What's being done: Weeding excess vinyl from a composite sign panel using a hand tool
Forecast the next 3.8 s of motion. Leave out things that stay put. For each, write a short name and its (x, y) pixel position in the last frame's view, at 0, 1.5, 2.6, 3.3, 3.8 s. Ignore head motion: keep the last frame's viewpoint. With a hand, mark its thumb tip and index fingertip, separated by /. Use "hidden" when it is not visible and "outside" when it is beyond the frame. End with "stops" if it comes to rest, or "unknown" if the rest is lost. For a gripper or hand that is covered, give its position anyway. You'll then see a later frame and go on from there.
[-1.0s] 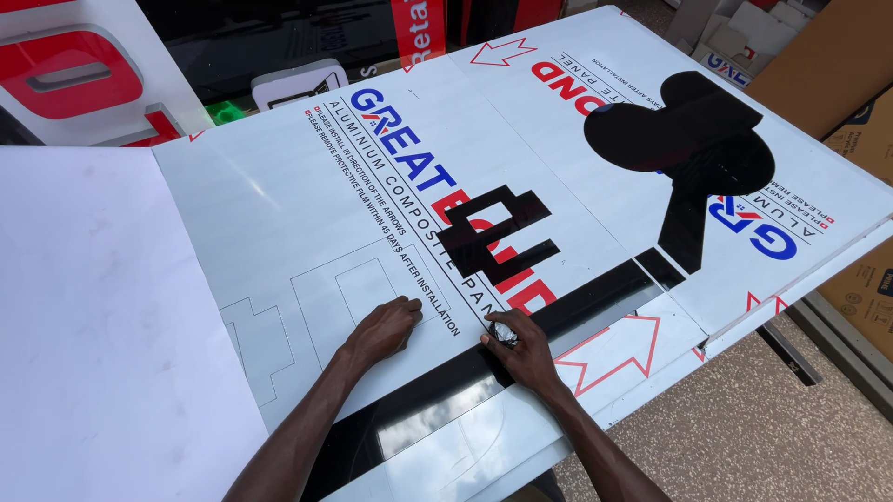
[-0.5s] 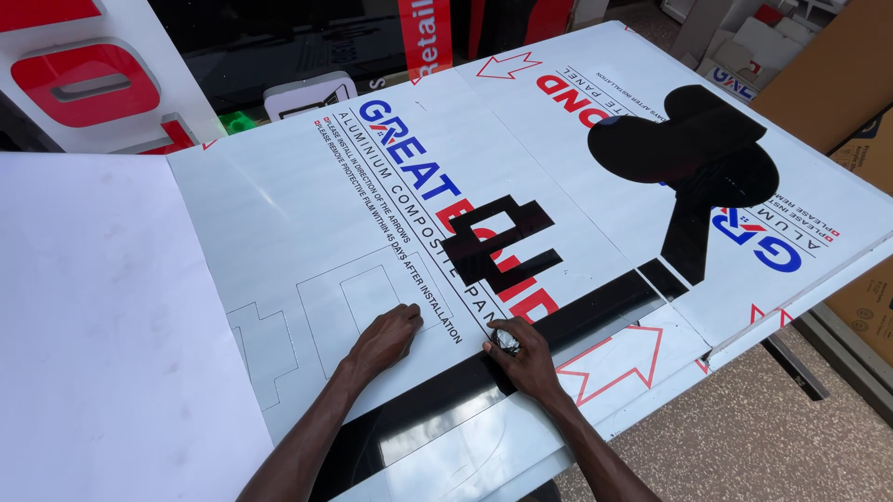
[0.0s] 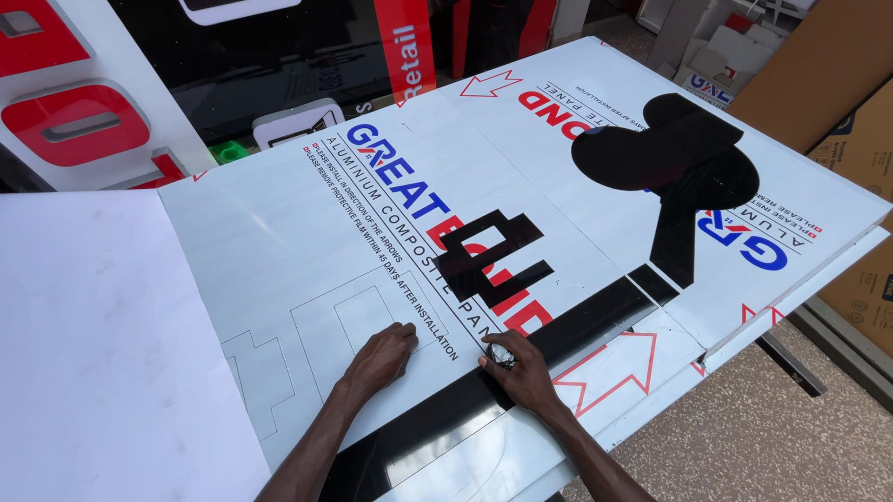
crumpled ball of peeled film: (500, 354) (511, 289) (511, 294) (503, 301) (509, 302)
right hand: (480, 359)/(482, 338) (486, 300)/(517, 228) (483, 304)/(508, 239) (477, 312)/(496, 248) (483, 316)/(498, 257)

